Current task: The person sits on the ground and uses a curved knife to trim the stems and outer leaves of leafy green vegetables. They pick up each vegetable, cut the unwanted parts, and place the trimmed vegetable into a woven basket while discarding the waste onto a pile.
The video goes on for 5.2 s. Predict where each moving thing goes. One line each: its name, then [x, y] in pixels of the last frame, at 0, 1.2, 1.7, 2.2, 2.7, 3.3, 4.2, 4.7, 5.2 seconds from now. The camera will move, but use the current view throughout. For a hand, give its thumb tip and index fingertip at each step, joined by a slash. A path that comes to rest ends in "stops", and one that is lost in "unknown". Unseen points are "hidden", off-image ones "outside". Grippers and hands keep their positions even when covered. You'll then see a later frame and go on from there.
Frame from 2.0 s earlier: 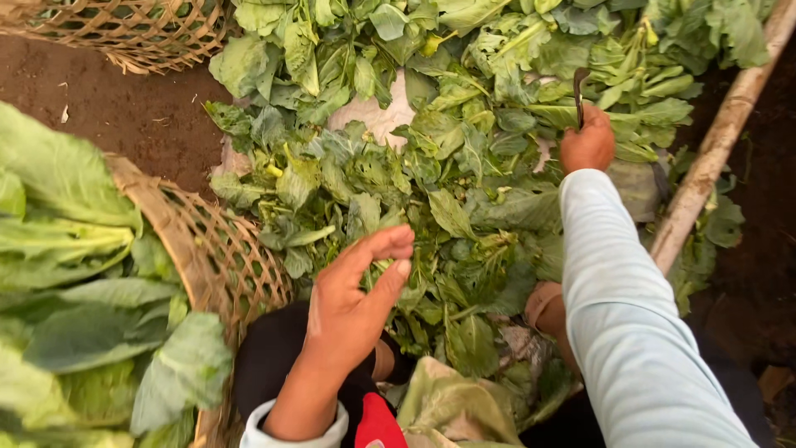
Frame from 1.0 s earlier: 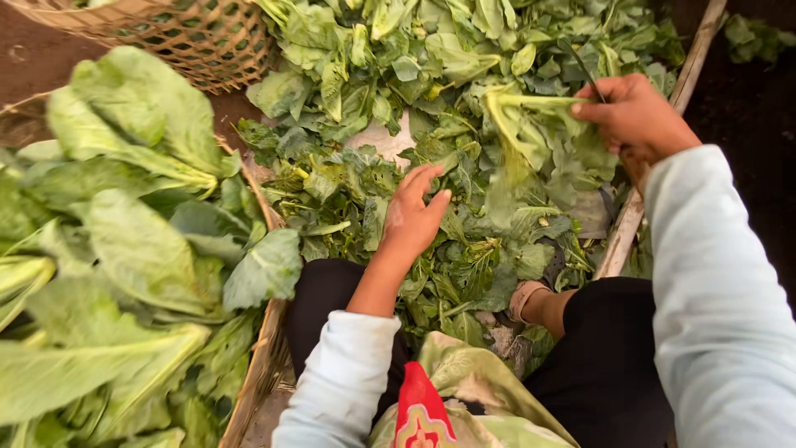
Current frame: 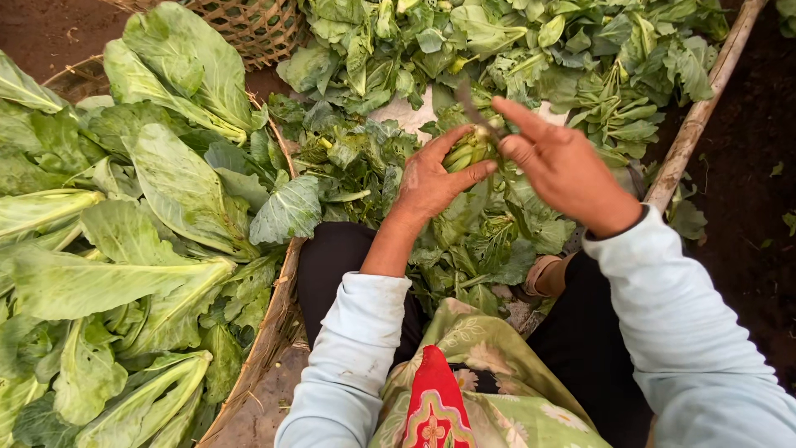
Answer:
curved knife with wooden handle: [495, 137] [508, 153] [590, 119] [512, 147] [571, 116] [527, 143] [501, 140] [539, 122] [578, 103]
leafy green vegetable with long pale stalks: [470, 174] [468, 172] [471, 165] [430, 130] [461, 121] [469, 184] [465, 186] [420, 158] [167, 143]
left hand: [492, 165]/[469, 125] [486, 175]/[475, 145] [408, 117]/[410, 106] [487, 159]/[470, 117] [371, 131]/[358, 111] [461, 176]/[460, 145] [461, 181]/[457, 139] [383, 134]/[366, 100] unknown
right hand: [502, 129]/[493, 97] [505, 126]/[497, 147] [599, 74]/[577, 76] [472, 147]/[478, 128] [542, 100]/[538, 112] [497, 139]/[493, 126] [497, 149]/[496, 151] [563, 88]/[561, 71] [552, 86]/[550, 77]

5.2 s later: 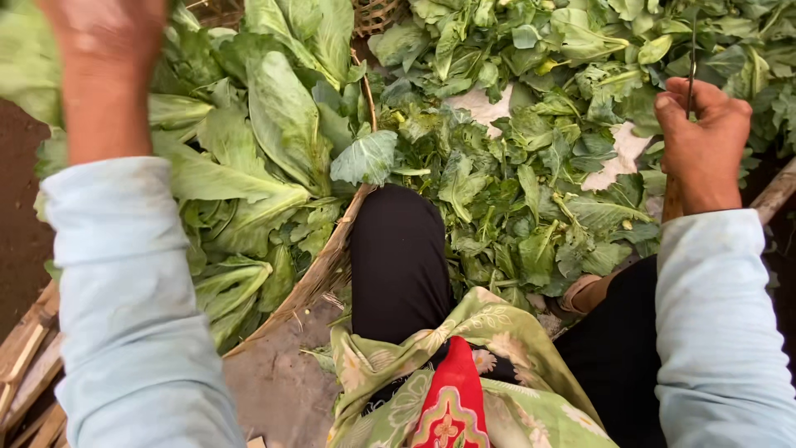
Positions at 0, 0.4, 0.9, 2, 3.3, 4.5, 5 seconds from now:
curved knife with wooden handle: [687, 118] [705, 124] [722, 128] [593, 112] [664, 147] [630, 221] [638, 181]
leafy green vegetable with long pale stalks: [282, 74] [127, 33] [197, 3] hidden hidden outside outside
bunch of leafy greens: hidden hidden [650, 90] [650, 90] [623, 95] [597, 132] [552, 132]
right hand: [662, 96]/[662, 87] [674, 104]/[678, 95] [689, 105]/[692, 96] [583, 132]/[588, 125] [631, 111]/[639, 106] [653, 121]/[619, 114] [639, 116]/[653, 100]

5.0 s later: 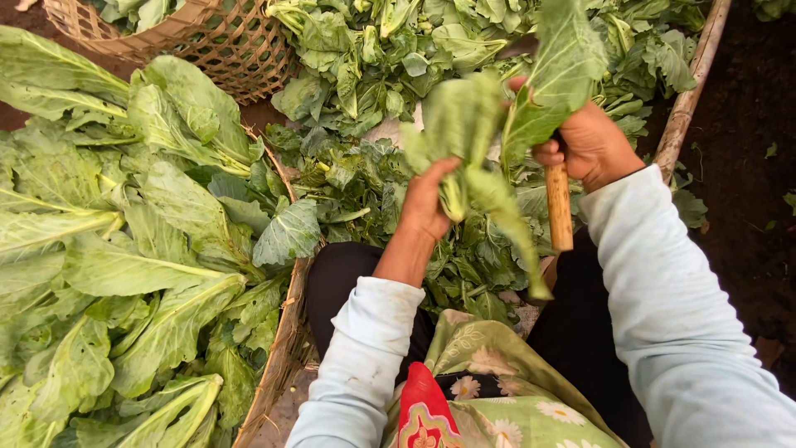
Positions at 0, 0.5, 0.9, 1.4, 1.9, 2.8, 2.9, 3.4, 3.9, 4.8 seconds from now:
curved knife with wooden handle: [555, 168] [514, 154] [527, 132] [515, 133] [464, 149] [477, 127] [482, 139] [494, 144] [443, 122] [442, 128]
bunch of leafy greens: [466, 143] [410, 127] [428, 124] [430, 159] [425, 178] [437, 151] [434, 150] [436, 166] [433, 173] [431, 175]
left hand: [459, 165]/[461, 161] [402, 151]/[428, 132] [423, 151]/[451, 134] [421, 147]/[425, 149] [427, 147]/[375, 161] [452, 157]/[415, 141] [450, 155]/[418, 143] [434, 160]/[431, 158] [424, 144]/[378, 167] [425, 152]/[392, 158]
right hand: [534, 112]/[540, 94] [468, 167]/[469, 144] [489, 124]/[493, 116] [484, 126]/[481, 134] [471, 144]/[461, 114] [473, 121]/[468, 139] [480, 114]/[474, 143] [494, 107]/[470, 130] [452, 135]/[451, 114] [452, 135]/[444, 114]

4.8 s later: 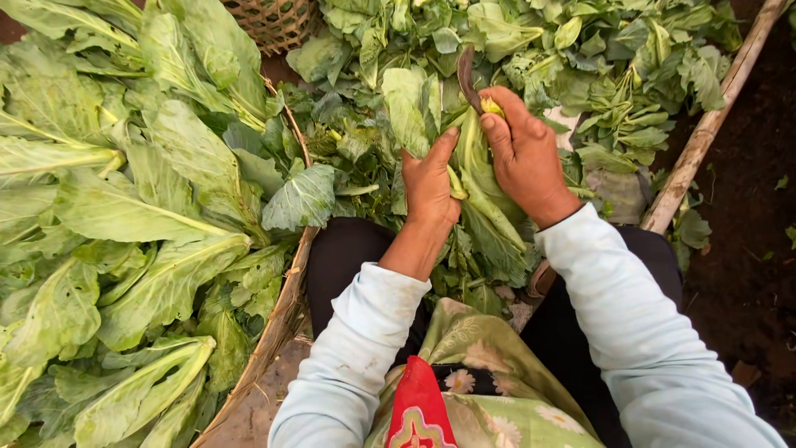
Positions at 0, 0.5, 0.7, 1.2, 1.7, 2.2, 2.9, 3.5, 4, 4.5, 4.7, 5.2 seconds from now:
curved knife with wooden handle: [478, 106] [517, 115] [533, 118] [580, 82] [492, 120] [421, 160] [469, 144] [527, 122] [619, 134] [681, 151] [632, 195] [625, 114]
bunch of leafy greens: [454, 156] [463, 165] [467, 162] [452, 108] [439, 76] [394, 59] [381, 70] outside [138, 147] [124, 152] stops
left hand: [452, 130]/[412, 134] [468, 136]/[456, 127] [478, 141]/[449, 122] [440, 133]/[446, 125] [417, 114]/[426, 109] [381, 113]/[405, 109] [381, 109]/[386, 90] [35, 114]/outside [165, 202]/[95, 104] [400, 201]/[386, 136] [502, 192]/[510, 153] [494, 173]/[492, 158]
right hand: [487, 115]/[481, 92] [536, 80]/[544, 44] [493, 119]/[510, 95] [537, 74]/[563, 74] [458, 126]/[478, 98] [440, 157]/[431, 119] [446, 129]/[436, 121] [497, 124]/[500, 94] [609, 100]/[628, 54] [656, 139]/[665, 133] [632, 172]/[634, 169] [610, 135]/[622, 114]

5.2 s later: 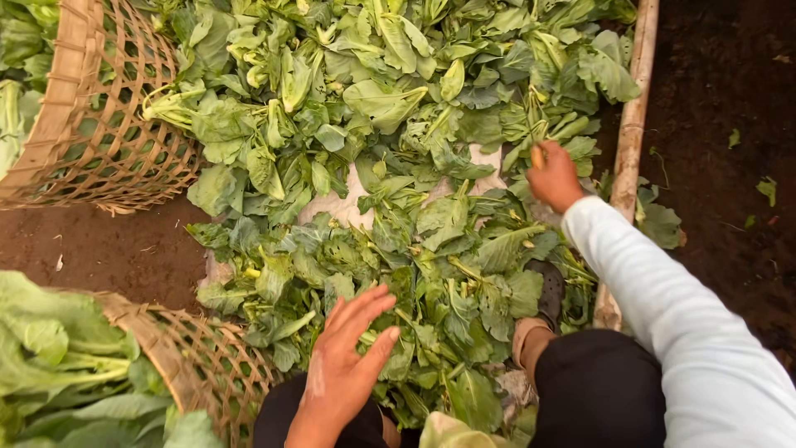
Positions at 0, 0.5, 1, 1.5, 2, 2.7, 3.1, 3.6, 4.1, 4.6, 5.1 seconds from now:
curved knife with wooden handle: [539, 147] [475, 57] [472, 124] [424, 54] [408, 137] [399, 133] [368, 201] [373, 177] [385, 139] [414, 257] [427, 406]
small leafy vegetable with thick stem: hidden hidden hidden hidden hidden [374, 215] [374, 215] [382, 209] [351, 255] outside outside
clump of loose green leaves: hidden [448, 46] [415, 124] [409, 189] [409, 189] hidden hidden hidden hidden hidden hidden
left hand: [395, 331]/[393, 297] [362, 356]/[359, 314] [354, 362]/[356, 316] [351, 352]/[352, 312] [337, 346]/[341, 311] [318, 335]/[312, 305] [310, 322]/[301, 294] [309, 323]/[303, 293] [362, 343]/[326, 290] [361, 363]/[342, 327] [379, 411]/[367, 376]
right hand: [531, 174]/[536, 145] [482, 87]/[477, 77] [491, 144]/[488, 141] [436, 81]/[434, 77] [425, 149]/[428, 150] [412, 184]/[417, 165] [362, 224]/[382, 201] [391, 203]/[393, 194] [395, 209]/[392, 182] [392, 307]/[409, 291] [395, 396]/[375, 388]

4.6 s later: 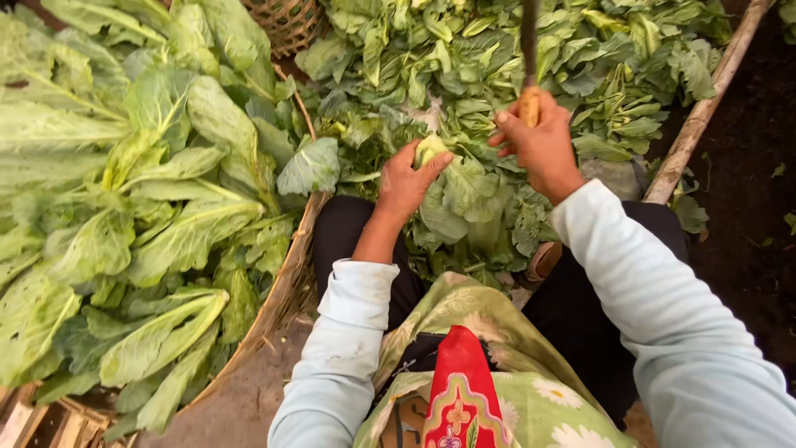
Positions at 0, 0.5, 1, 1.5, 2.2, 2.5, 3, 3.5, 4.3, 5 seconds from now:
curved knife with wooden handle: [530, 75] [509, 168] [447, 185] [453, 192] [456, 198] [483, 172] [484, 181] [467, 169] [460, 189] [556, 186]
small leafy vegetable with thick stem: [448, 187] [438, 213] [440, 210] [447, 214] [458, 237] [457, 208] [455, 194] [451, 196] [452, 201] [361, 171]
left hand: [452, 157]/[434, 145] [456, 190]/[446, 177] [462, 200]/[453, 185] [469, 210]/[459, 196] [472, 225]/[460, 211] [466, 182]/[440, 154] [454, 195]/[450, 162] [450, 190]/[450, 161] [463, 200]/[468, 175] [337, 150]/[320, 138]
right hand: [495, 114]/[509, 111] [487, 157]/[478, 144] [468, 197]/[447, 163] [479, 203]/[455, 188] [475, 204]/[455, 197] [487, 187]/[475, 184] [479, 191]/[476, 167] [468, 167]/[468, 146] [465, 190]/[462, 175] [540, 140]/[568, 131]

